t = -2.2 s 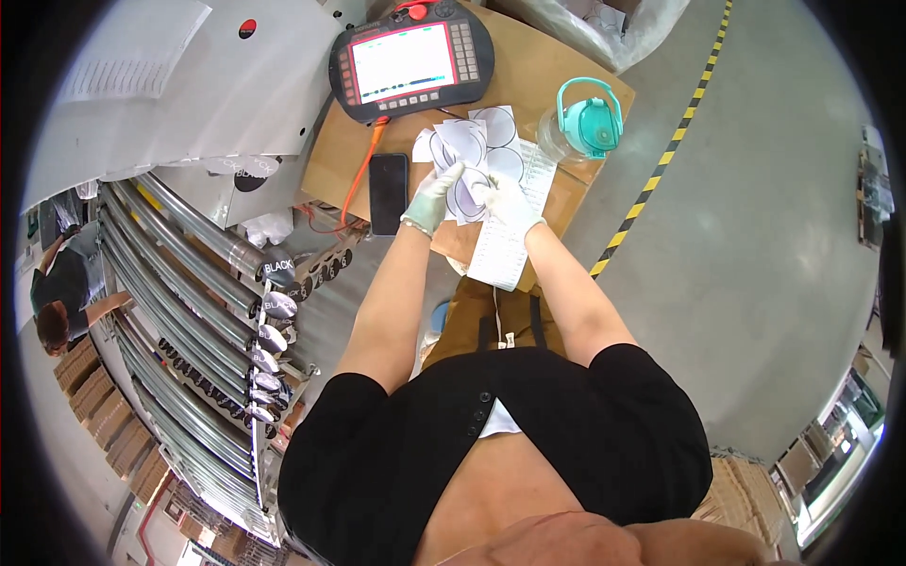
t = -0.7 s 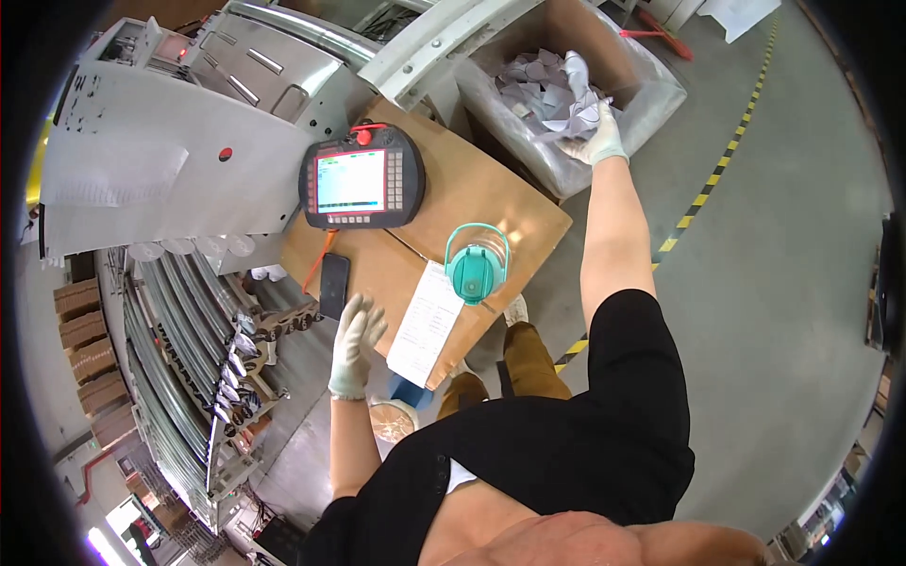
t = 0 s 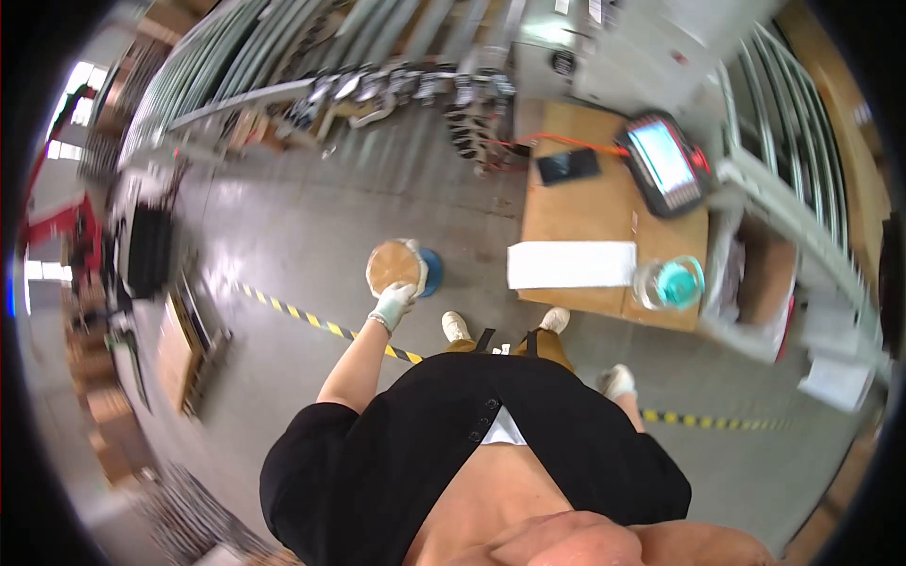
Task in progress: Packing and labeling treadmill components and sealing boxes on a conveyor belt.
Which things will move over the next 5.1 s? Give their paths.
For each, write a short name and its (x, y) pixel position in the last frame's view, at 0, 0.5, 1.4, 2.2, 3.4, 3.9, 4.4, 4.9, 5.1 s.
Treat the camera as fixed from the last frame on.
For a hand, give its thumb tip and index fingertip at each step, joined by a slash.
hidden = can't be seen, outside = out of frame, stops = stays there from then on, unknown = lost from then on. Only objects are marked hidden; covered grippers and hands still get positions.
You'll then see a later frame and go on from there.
stack of round BLACK sticker sheets: hidden hidden hidden hidden (305, 102) (318, 96) stops
left hand: (410, 286)/(410, 288) (349, 387)/(354, 388) (289, 303)/(294, 304) (229, 234)/(235, 237) (265, 189)/(275, 185) (254, 184)/(260, 180) (255, 183)/(261, 179) unknown
right hand: (602, 363)/(596, 366) (489, 260)/(492, 264) (314, 171)/(320, 173) (272, 154)/(278, 155) (301, 114)/(318, 111) (321, 100)/(337, 95) (323, 103)/(342, 97) (331, 98)/(340, 96) (327, 98)/(335, 98)

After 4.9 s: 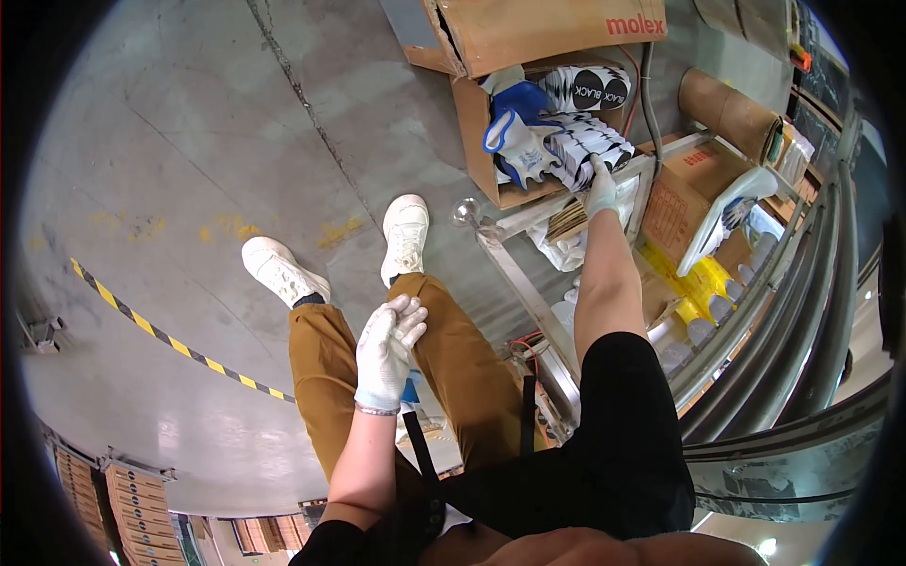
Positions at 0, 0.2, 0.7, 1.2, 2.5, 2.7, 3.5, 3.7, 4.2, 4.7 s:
stack of round BLACK sticker sheets: (604, 147) (602, 150) (641, 195) (356, 467) outside outside outside (598, 563) (570, 563) (580, 520)
right hand: (590, 160)/(589, 162) (591, 159)/(588, 161) (610, 184)/(607, 186) (363, 470)/(384, 403) (525, 552)/(533, 544) (535, 543)/(539, 534) (595, 537)/(596, 532) (582, 513)/(584, 509) (567, 533)/(570, 528) (561, 491)/(560, 489)

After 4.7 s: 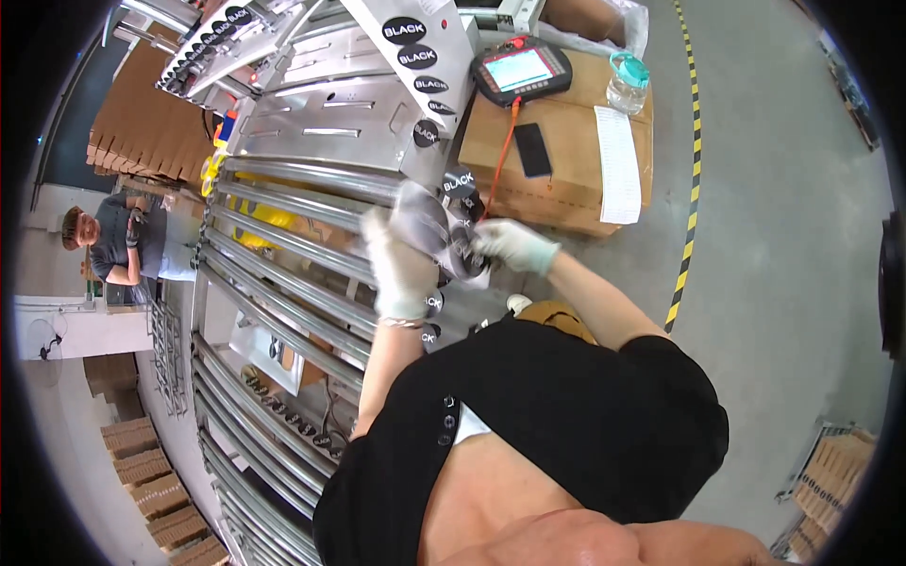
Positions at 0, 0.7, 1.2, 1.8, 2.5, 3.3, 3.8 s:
stack of round BLACK sticker sheets: (437, 233) (587, 144) (574, 146) stops
left hand: (362, 216)/(402, 191) (336, 273)/(369, 252) (377, 299)/(403, 286) (406, 449)/(415, 439) (369, 450)/(387, 443) (380, 454)/(392, 452) (336, 450)/(326, 460)
right hand: (473, 245)/(475, 250) (594, 177)/(607, 172) (562, 280)/(562, 276) (524, 275)/(528, 272) (368, 390)/(372, 376) (369, 372)/(368, 345) (362, 368)/(358, 341)

